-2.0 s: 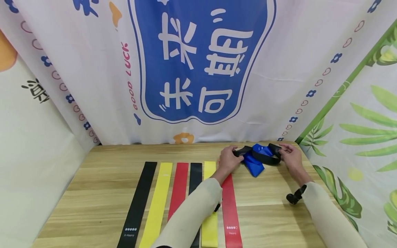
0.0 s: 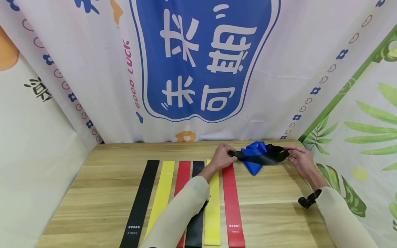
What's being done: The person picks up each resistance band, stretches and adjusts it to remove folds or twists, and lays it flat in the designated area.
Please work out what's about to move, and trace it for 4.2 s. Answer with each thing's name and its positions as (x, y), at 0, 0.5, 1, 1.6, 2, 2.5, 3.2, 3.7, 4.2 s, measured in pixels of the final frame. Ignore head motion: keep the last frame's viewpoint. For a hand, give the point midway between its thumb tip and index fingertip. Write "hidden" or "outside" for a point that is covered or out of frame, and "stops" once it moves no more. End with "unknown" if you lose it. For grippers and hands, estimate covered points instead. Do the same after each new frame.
black resistance band: (262, 158) (262, 157) (261, 149) (261, 152) (262, 152) (266, 148) (267, 150) (269, 147) (272, 145)
blue resistance band: (255, 154) (255, 154) (255, 154) (255, 154) (255, 154) (261, 159) (263, 159) (265, 156) (268, 150)
left hand: (231, 155) (234, 151) (233, 144) (232, 145) (233, 144) (238, 145) (238, 143) (239, 142) (240, 140)
right hand: (281, 149) (279, 149) (282, 146) (278, 149) (279, 152) (286, 148) (289, 147) (294, 146) (297, 144)

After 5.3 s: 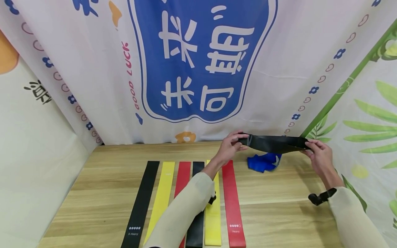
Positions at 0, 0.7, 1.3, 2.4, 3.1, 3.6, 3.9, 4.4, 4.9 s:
black resistance band: (274, 144) (271, 146) (267, 148) (260, 150) (255, 151) (254, 151) (254, 151) (250, 152) (249, 157)
left hand: (239, 140) (236, 141) (237, 141) (231, 139) (226, 138) (224, 140) (225, 139) (220, 134) (217, 131)
right hand: (300, 142) (297, 143) (292, 146) (279, 147) (274, 148) (273, 149) (272, 150) (271, 156) (272, 167)

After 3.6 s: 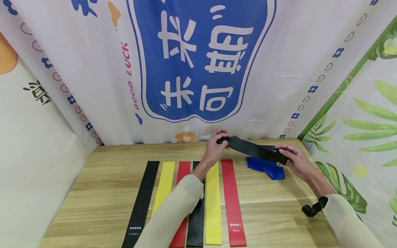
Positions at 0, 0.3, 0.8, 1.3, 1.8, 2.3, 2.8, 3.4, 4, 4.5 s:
black resistance band: (254, 150) (253, 150) (250, 151) (248, 156) (245, 164) (245, 173) (247, 181) (248, 192) (248, 196) (248, 197)
left hand: (224, 139) (225, 139) (220, 134) (217, 131) (218, 132) (226, 139) (231, 145) (235, 156) (236, 161) (235, 162)
right hand: (272, 148) (272, 149) (271, 155) (272, 166) (268, 175) (260, 191) (257, 207) (253, 219) (253, 224) (251, 225)

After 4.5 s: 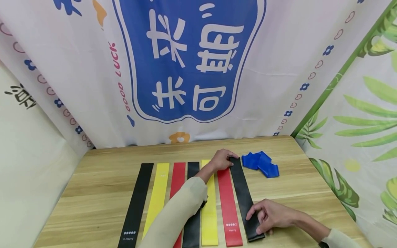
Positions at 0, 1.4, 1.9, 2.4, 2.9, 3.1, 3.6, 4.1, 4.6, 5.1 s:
blue resistance band: (261, 163) (261, 163) (258, 163) (256, 162) (256, 162) (257, 162) (261, 161) (263, 158) (264, 157) (265, 156)
left hand: (230, 161) (242, 160) (242, 161) (241, 162) (241, 163) (241, 163) (240, 163) (236, 161) stops
right hand: (246, 225) (264, 170) (264, 167) (259, 170) (260, 169) (261, 166) (271, 154) (282, 148) (284, 145) (286, 144)

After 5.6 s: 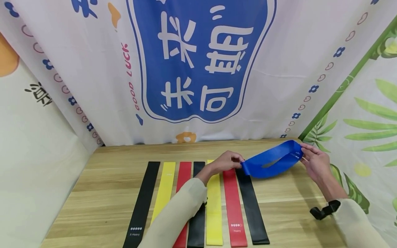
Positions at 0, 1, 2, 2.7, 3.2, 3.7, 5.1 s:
blue resistance band: (273, 161) (268, 158) (269, 154) (268, 154) (269, 156) (268, 160) (265, 166)
left hand: (237, 165) (233, 162) (230, 158) (228, 158) (230, 161) (235, 173) (243, 189)
right hand: (294, 145) (290, 145) (296, 144) (298, 144) (297, 142) (291, 139) (275, 136)

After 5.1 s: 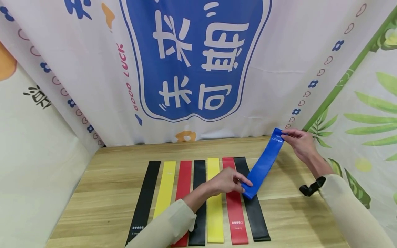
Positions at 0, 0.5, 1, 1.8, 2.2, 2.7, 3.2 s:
blue resistance band: (264, 164) (263, 170) (263, 176) (264, 187) (263, 189) (264, 192) (264, 193)
left hand: (243, 187) (249, 192) (256, 203) (268, 219) (269, 221) (271, 227) (272, 229)
right hand: (275, 133) (268, 135) (259, 141) (253, 150) (249, 154) (247, 156) (247, 157)

